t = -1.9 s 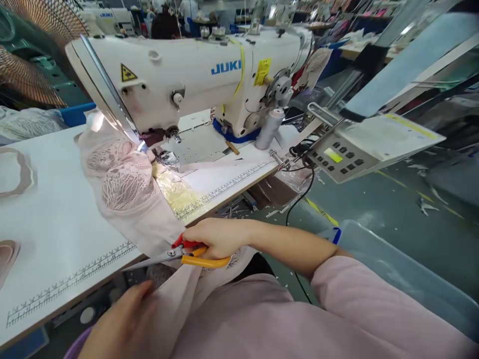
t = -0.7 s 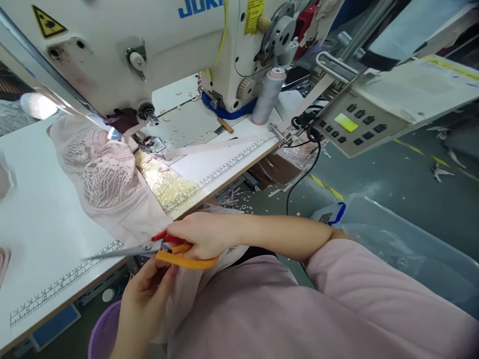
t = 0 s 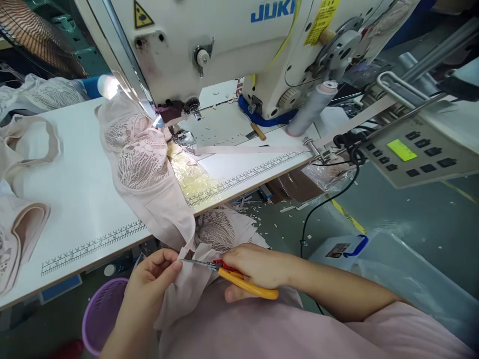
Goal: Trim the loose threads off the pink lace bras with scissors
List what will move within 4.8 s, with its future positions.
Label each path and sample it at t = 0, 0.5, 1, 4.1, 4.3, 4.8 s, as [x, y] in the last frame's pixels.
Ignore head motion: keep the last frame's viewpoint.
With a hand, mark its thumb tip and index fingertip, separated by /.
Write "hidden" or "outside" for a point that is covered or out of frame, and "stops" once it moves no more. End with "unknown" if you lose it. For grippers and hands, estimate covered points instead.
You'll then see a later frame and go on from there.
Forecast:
scissors with red and orange handles: [223, 269] [220, 270] [219, 267] hidden [253, 273] [218, 244]
pink lace bra: [187, 287] [186, 291] [186, 290] [200, 289] [213, 283] [223, 281]
left hand: [181, 260]/[178, 266] [185, 260]/[181, 266] [188, 259]/[182, 266] [158, 270]/[133, 243] [177, 264]/[147, 238] [205, 255]/[186, 224]
right hand: [223, 309]/[236, 280] [217, 306]/[234, 282] [215, 292]/[235, 280] unknown

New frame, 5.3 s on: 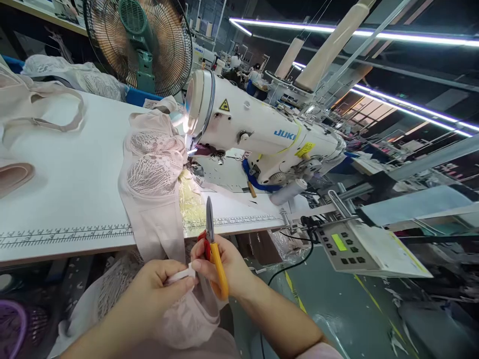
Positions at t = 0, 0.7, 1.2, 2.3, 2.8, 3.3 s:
scissors with red and orange handles: [213, 247] [203, 290] [201, 290] [176, 327] [131, 323] [233, 257]
pink lace bra: [191, 314] [166, 319] [166, 319] [144, 312] [99, 299] [168, 293]
left hand: [200, 279]/[181, 298] [183, 273]/[165, 286] [181, 274]/[165, 288] [153, 275]/[153, 275] unknown
right hand: [192, 270]/[198, 258] [198, 327]/[212, 295] [195, 312]/[211, 301] [193, 321]/[188, 322] outside [233, 263]/[240, 265]

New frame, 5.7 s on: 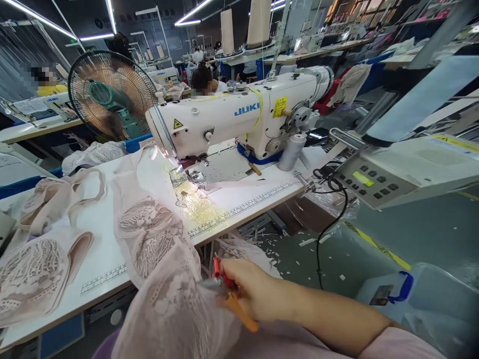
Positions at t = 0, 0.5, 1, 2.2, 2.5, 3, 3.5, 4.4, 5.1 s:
scissors with red and orange handles: [225, 289] [212, 320] [220, 281] [204, 267] [208, 266] [253, 305] [240, 303] [255, 265] [217, 306]
pink lace bra: [172, 309] [190, 339] [193, 312] [227, 301] [228, 295] [215, 296] [211, 301] [211, 295] [202, 314]
right hand: [221, 304]/[230, 289] [230, 335]/[223, 322] [231, 287]/[228, 280] [227, 281]/[225, 270] [221, 281]/[224, 267] [258, 337]/[269, 311] [241, 338]/[257, 310] [245, 270]/[256, 267] [226, 316]/[225, 306]

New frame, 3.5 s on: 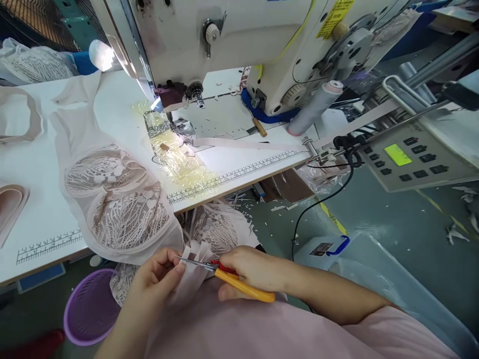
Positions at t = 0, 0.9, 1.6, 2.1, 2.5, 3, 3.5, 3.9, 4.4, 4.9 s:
scissors with red and orange handles: [219, 271] [243, 240] [194, 278] [205, 272] [247, 258] [232, 236] [227, 224] [238, 245] [235, 248] [236, 240]
pink lace bra: [187, 281] [188, 276] [177, 299] [163, 294] [200, 283] [219, 274] [209, 276] [200, 274] [196, 277] [198, 277]
left hand: [187, 261]/[177, 271] [161, 276]/[164, 271] [173, 289]/[179, 289] [101, 303]/[117, 285] [168, 263]/[151, 232] [201, 251]/[194, 216] [207, 244]/[208, 258] [204, 237]/[195, 250] [204, 240]/[192, 251] [201, 243]/[191, 256]
right hand: [216, 305]/[235, 278] [230, 245]/[244, 242] [202, 286]/[202, 278] [213, 285]/[214, 277] [233, 272]/[250, 262] [209, 257]/[224, 247] [212, 252]/[219, 237] [234, 280]/[244, 250] [227, 275]/[247, 252] [225, 259]/[247, 251]

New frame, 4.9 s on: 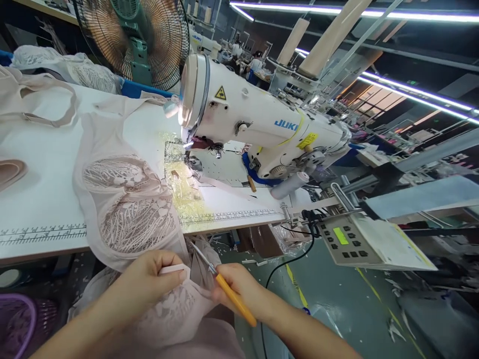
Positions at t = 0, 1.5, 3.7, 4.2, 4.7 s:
scissors with red and orange handles: [219, 278] [174, 246] [187, 296] [184, 308] [180, 272]
pink lace bra: [172, 312] [153, 312] hidden hidden hidden
pink lace bra: [126, 201] [126, 201] [142, 313] [150, 352] [127, 318]
left hand: [192, 270]/[176, 284] [49, 241]/[57, 202] unknown
right hand: [207, 295]/[226, 293] [168, 258]/[178, 251] [177, 313]/[192, 297] [187, 334]/[202, 315] [188, 286]/[200, 277]

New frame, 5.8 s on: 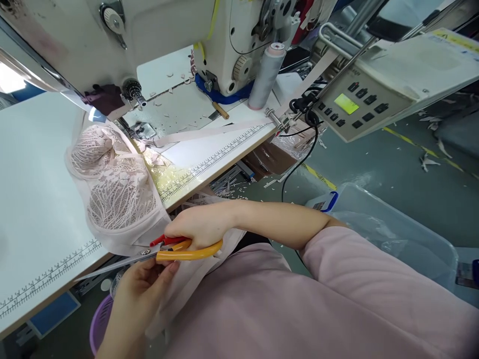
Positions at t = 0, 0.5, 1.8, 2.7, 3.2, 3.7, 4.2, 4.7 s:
scissors with red and orange handles: [157, 251] [171, 239] [197, 269] [190, 274] [229, 216] [184, 267] [208, 261] [201, 229]
pink lace bra: [186, 281] [173, 284] [167, 288] [170, 302] [179, 280] [171, 300] [163, 302] [190, 283]
left hand: [179, 265]/[174, 262] [162, 262]/[166, 261] [158, 266]/[159, 278] [183, 289]/[194, 290] [154, 295]/[157, 298] [158, 302]/[165, 290] [123, 301]/[114, 276] [174, 256]/[156, 229]
right hand: [183, 255]/[185, 245] [178, 259]/[180, 243] [196, 302]/[213, 277] [194, 291]/[199, 277] [219, 222]/[238, 219] [197, 279]/[184, 272] [213, 275]/[216, 265] [178, 262]/[182, 242]

